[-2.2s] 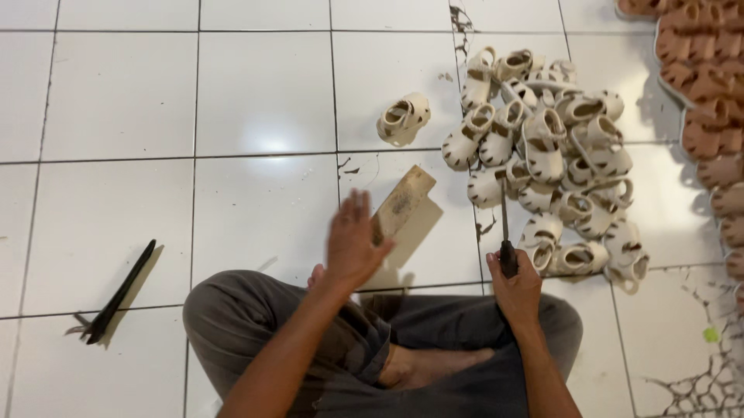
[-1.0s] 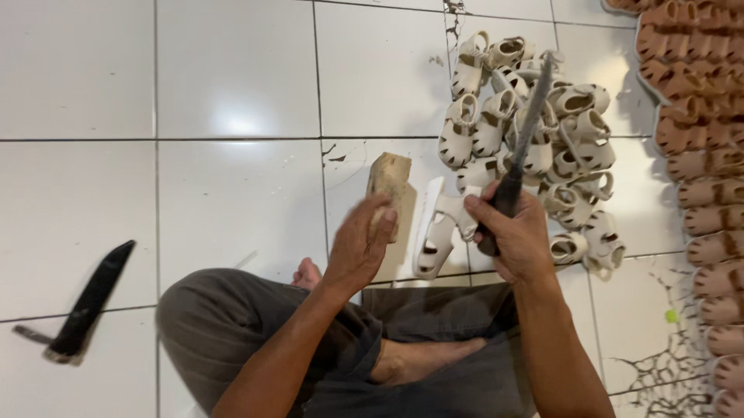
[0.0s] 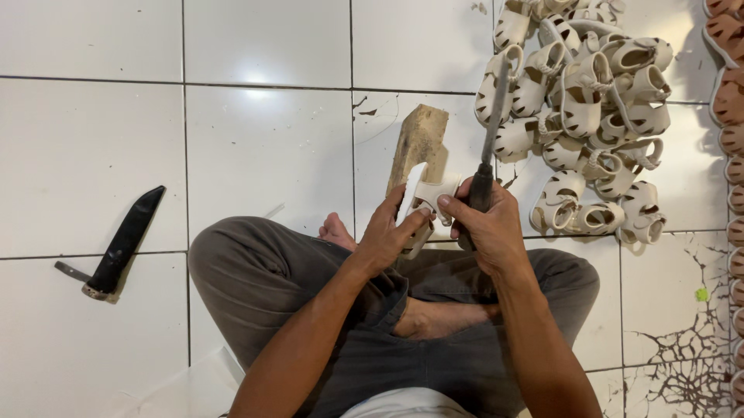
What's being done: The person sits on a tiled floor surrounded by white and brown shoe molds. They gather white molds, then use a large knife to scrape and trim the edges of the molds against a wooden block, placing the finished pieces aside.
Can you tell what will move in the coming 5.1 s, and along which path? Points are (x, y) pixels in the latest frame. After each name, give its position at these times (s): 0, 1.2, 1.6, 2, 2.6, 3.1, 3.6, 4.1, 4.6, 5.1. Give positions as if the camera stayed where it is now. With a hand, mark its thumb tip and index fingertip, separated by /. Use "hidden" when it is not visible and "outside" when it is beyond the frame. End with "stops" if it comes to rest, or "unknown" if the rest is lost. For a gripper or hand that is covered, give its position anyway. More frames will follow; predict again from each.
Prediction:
large knife with black handle: (487, 157) (496, 159) (464, 150) (453, 161) (441, 184) (432, 223) (435, 219) stops
small white sandal: (421, 207) (425, 192) (402, 204) (371, 172) (395, 197) (392, 204) stops
left hand: (427, 209)/(420, 182) (425, 206)/(419, 200) (408, 207)/(403, 206) (372, 177)/(373, 180) (403, 185)/(397, 181) (400, 186)/(387, 172) (400, 195)/(387, 167) (399, 194)/(387, 164) (400, 196)/(387, 165) (405, 200)/(390, 172)
right hand: (443, 197)/(458, 195) (440, 196)/(458, 197) (422, 186)/(436, 185) (418, 187)/(435, 190) (426, 203)/(435, 201) (445, 241)/(438, 240) (446, 238)/(451, 224) (446, 241)/(455, 222) stops

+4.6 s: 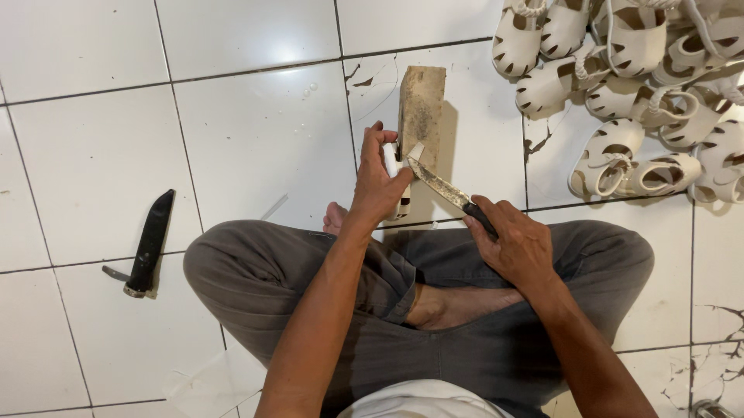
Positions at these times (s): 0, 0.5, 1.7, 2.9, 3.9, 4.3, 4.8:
right hand: (467, 218)/(476, 196) (469, 220)/(479, 195) (476, 215)/(482, 193) (478, 216)/(484, 190) (476, 209)/(482, 183) stops

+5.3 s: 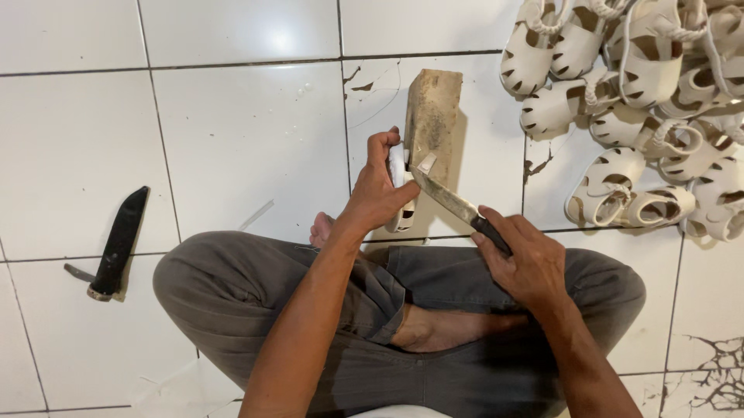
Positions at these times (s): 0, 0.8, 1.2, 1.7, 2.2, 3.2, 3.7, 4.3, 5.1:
large knife with black handle: (463, 210) (461, 202) (446, 188) (452, 164) (464, 204) (454, 196) (450, 188) (489, 206) (464, 191)
left hand: (416, 183)/(394, 137) (416, 186)/(393, 141) (416, 184)/(393, 141) (417, 184)/(393, 138) (418, 184)/(395, 138) (420, 186)/(395, 139) (421, 182)/(395, 136) (431, 181)/(404, 139) (396, 176)/(393, 137)
right hand: (477, 233)/(484, 206) (473, 226)/(483, 200) (457, 215)/(469, 188) (462, 196)/(476, 170) (478, 229)/(487, 204) (463, 219)/(476, 193) (464, 211)/(474, 187) (501, 228)/(507, 207) (429, 222)/(435, 219)

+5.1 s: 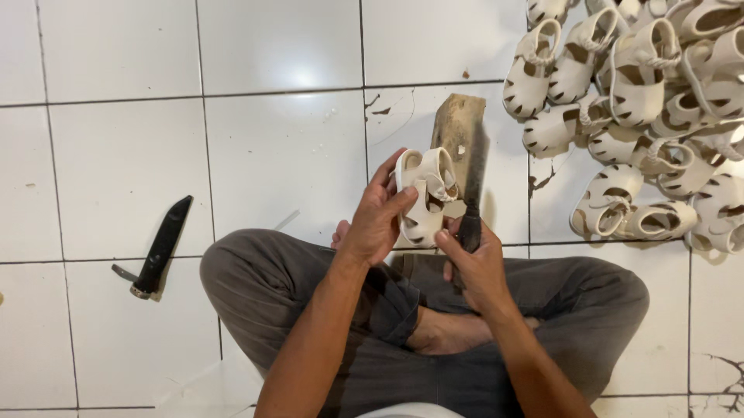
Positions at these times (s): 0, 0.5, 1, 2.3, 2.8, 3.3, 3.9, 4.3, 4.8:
large knife with black handle: (473, 203) (509, 186) (588, 104) (500, 171) (658, 125) outside (680, 129) (613, 148) (563, 156)
wooden block: (457, 145) (457, 145) (457, 145) (434, 152) (431, 155) (431, 155) (426, 150) (413, 157) (423, 155)
small white sandal: (424, 195) (345, 79) (279, 42) stops
small white sandal: (564, 127) (564, 127) (564, 127) (495, 234) (574, 192) (684, 191) (579, 190) (553, 180) (518, 184)
left hand: (411, 188)/(409, 156) (331, 68)/(348, 66) (437, 200)/(416, 152) (443, 201)/(408, 174) (367, 180)/(348, 148) (366, 187)/(349, 157) (408, 176)/(411, 125) (380, 183)/(391, 133) (429, 192)/(397, 178)
right hand: (441, 231)/(447, 229) (480, 221)/(479, 220) (575, 130)/(602, 116) (504, 211)/(514, 206) (608, 166)/(626, 167) outside (618, 160)/(635, 165) (578, 158)/(595, 164) (534, 164)/(551, 163)

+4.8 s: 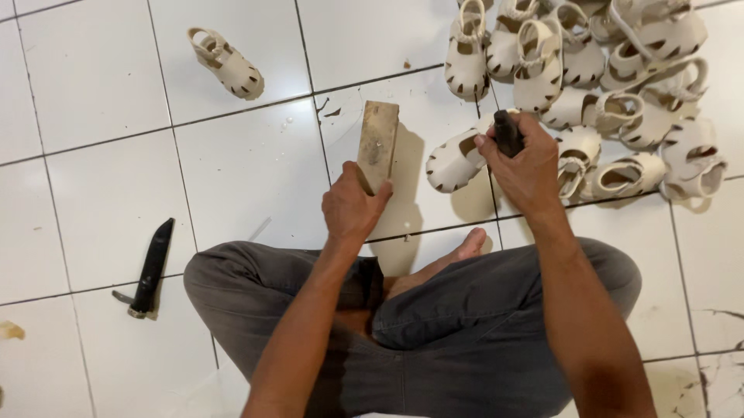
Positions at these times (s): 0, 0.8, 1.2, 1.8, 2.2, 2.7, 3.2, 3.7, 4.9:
large knife with black handle: (503, 123) (441, 139) (443, 136) (457, 129) (457, 126) (412, 141) (405, 140) (411, 168) (416, 204)
small white sandal: (465, 158) (383, 219) (394, 211) (407, 181) (400, 183) (316, 172) (357, 192) (365, 200) (364, 197)
left hand: (391, 182)/(359, 173) (352, 178)/(389, 171) (371, 176)/(384, 163) (405, 198)/(398, 195) (404, 204)/(398, 206) (319, 174)/(317, 159) (373, 182)/(364, 187) (375, 176)/(359, 163) (377, 191)/(356, 157)
right hand: (477, 136)/(494, 132) (418, 199)/(430, 192) (413, 192)/(431, 191) (418, 186)/(437, 184) (414, 181)/(433, 179) (393, 171)/(406, 164) (389, 184)/(408, 179) (410, 196)/(420, 188) (429, 221)/(438, 206)

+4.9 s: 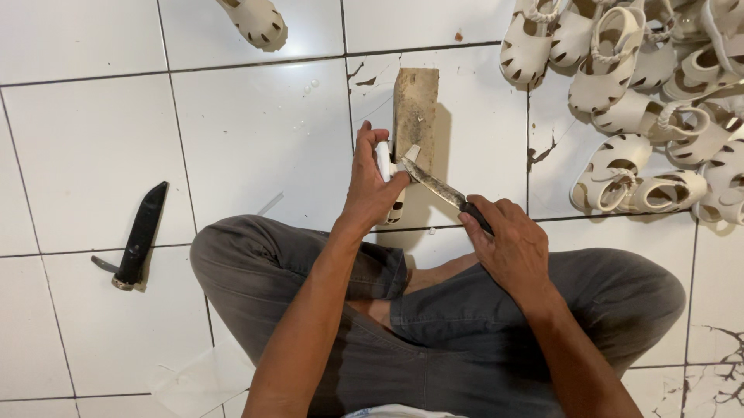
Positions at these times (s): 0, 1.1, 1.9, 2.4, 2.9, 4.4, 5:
right hand: (461, 216)/(473, 201) (466, 216)/(477, 196) (473, 216)/(484, 192) (471, 214)/(483, 190) (469, 212)/(480, 190) (462, 207)/(474, 183) (473, 218)/(482, 192)

